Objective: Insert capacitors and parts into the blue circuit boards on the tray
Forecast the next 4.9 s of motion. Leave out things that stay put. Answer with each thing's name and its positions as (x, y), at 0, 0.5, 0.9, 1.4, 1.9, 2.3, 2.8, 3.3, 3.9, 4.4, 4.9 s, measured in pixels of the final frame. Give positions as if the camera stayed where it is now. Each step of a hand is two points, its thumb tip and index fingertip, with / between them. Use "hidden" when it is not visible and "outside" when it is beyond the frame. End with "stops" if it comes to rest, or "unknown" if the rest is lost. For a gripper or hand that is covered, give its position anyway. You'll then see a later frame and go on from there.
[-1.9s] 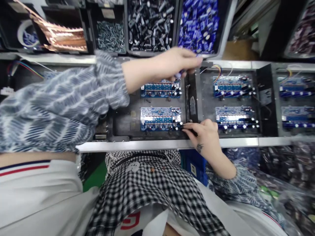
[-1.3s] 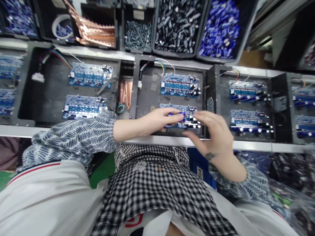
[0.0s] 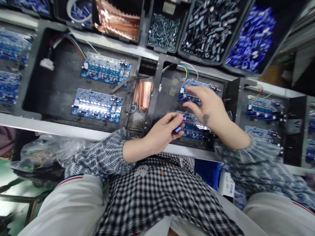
handful of blue capacitors: (178, 128) (187, 133) (190, 132) (195, 136) (195, 137) (190, 153) (191, 155) (185, 151) hidden hidden hidden
blue capacitor: hidden hidden hidden hidden hidden (205, 141) (198, 135) (197, 139) hidden hidden hidden
left hand: (183, 114)/(182, 119) (189, 122)/(198, 121) (191, 116)/(197, 124) (200, 128)/(209, 130) (206, 127)/(197, 139) (201, 149)/(201, 152) (192, 158)/(197, 154) (183, 148)/(185, 155) (132, 134)/(129, 122) (141, 131)/(133, 120) (156, 131)/(154, 124)
right hand: (182, 106)/(181, 95) (195, 99)/(191, 98) (191, 103)/(188, 94) (205, 99)/(203, 99) (198, 102)/(200, 100) (202, 146)/(198, 142) (197, 136)/(195, 133) (191, 148)/(189, 136) (186, 133)/(182, 129) (204, 136)/(211, 124) (221, 151)/(225, 145)

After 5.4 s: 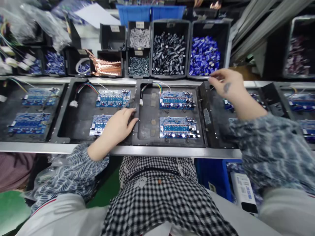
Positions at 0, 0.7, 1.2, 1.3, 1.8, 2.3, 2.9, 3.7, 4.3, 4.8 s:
black tray with two blue circuit boards: (170, 113) (170, 113) (170, 113) (170, 113) (170, 113) (170, 113) (168, 114) (183, 108) (259, 114) (267, 114)
blue capacitor: (209, 77) (184, 99) (167, 164) (170, 164) (166, 133) (166, 133) (161, 134) hidden hidden hidden
left hand: (135, 118)/(134, 112) (163, 122)/(168, 121) (172, 169)/(165, 183) (170, 165)/(167, 180) (141, 101)/(142, 93) (143, 89)/(141, 80) (150, 87)/(138, 72) (150, 70)/(146, 58) (222, 80)/(213, 74) (231, 118)/(212, 104)
right hand: (206, 79)/(210, 78) (180, 102)/(182, 100) (168, 171)/(160, 162) (166, 167)/(162, 160) (164, 134)/(164, 132) (165, 135)/(164, 132) (198, 149)/(196, 146) (234, 149)/(218, 146) (303, 151)/(293, 151) (285, 166)/(281, 161)

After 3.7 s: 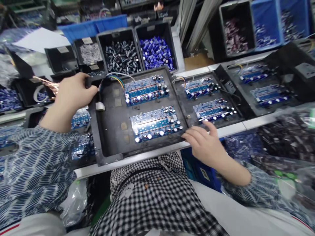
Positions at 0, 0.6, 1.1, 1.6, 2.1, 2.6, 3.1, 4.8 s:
black tray with two blue circuit boards: (139, 113) (211, 98) (211, 98) (208, 102) (194, 97) stops
black tray with two blue circuit boards: (66, 134) (66, 134) (66, 134) (66, 134) (69, 136) (111, 126) (118, 123) (118, 123)
left hand: (99, 85)/(96, 74) (173, 76)/(166, 72) (183, 109)/(172, 99) (194, 131)/(189, 124) (73, 77)/(76, 76) (91, 57)/(94, 58) (93, 57)/(96, 54) (89, 52)/(92, 50)
right hand: (192, 137)/(181, 137) (253, 120)/(248, 122) (239, 138)/(235, 135) (127, 169)/(127, 160) (104, 174)/(100, 158) (145, 142)/(145, 146) (147, 139)/(148, 143) (139, 99)/(141, 101)

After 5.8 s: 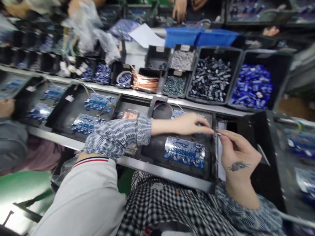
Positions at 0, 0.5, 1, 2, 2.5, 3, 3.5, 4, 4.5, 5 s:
bunch of copper strips: (145, 81) (145, 81) (145, 81) (145, 81) (145, 81) (145, 81) (145, 81) (145, 81) (151, 82) (151, 74)
small dark capacitors: hidden (182, 80) (179, 77) (202, 139) (201, 135) (208, 121) (207, 120) hidden hidden hidden
left hand: (211, 132)/(210, 130) (178, 85)/(182, 85) (178, 81)/(180, 82) (202, 139)/(204, 143) (201, 136)/(203, 139) (201, 133)/(200, 135) (199, 126)/(199, 132) (193, 109)/(187, 112) (158, 81)/(150, 84) unknown
right hand: (222, 136)/(216, 135) (211, 154)/(208, 153) (207, 151)/(206, 153) (205, 151)/(202, 154) (203, 133)/(202, 132) (209, 120)/(207, 120) (208, 121)/(206, 121) (205, 143)/(204, 143) (208, 150)/(205, 150) (207, 150)/(204, 149)

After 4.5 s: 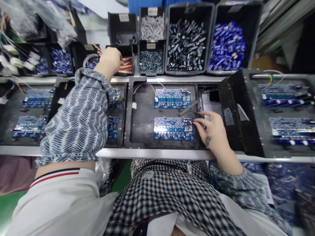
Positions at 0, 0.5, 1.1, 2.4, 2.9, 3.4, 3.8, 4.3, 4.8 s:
bunch of copper strips: (123, 64) (119, 53) (114, 37) (154, 73) (165, 84) (155, 84) (153, 84) (162, 105) (160, 101)
right hand: (195, 122)/(192, 123) (194, 122)/(191, 122) (193, 123)/(191, 124) (169, 96)/(166, 98) (165, 95)/(161, 95) (175, 103)/(172, 105) (176, 102)/(173, 104) (174, 124)/(168, 123) (174, 127)/(168, 125)

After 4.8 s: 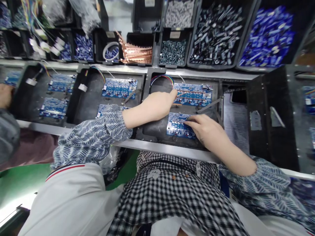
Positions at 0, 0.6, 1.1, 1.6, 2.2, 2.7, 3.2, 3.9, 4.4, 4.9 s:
bunch of copper strips: (178, 94) (139, 39) (135, 49) stops
handful of black capacitors: hidden hidden (206, 37) (215, 25) (220, 12) (244, 59) (223, 110) (205, 117) (202, 111) (201, 113)
black capacitor: hidden hidden hidden hidden hidden hidden hidden (241, 95) (209, 95) (208, 96)
left hand: (169, 101)/(172, 98) (137, 45)/(137, 45) (200, 49)/(205, 37) (218, 34)/(224, 23) (223, 18)/(222, 19) (254, 62)/(241, 69) (241, 118)/(221, 119) (217, 119)/(212, 124) (210, 112)/(207, 118) (208, 118)/(197, 119)
right hand: (189, 124)/(182, 122) (196, 133)/(188, 133) (195, 123)/(190, 120) (193, 93)/(193, 96) (233, 132)/(230, 125) (237, 134)/(242, 125) (242, 135)/(242, 128) (228, 98)/(230, 97) (209, 93)/(205, 98) (207, 102)/(205, 94)

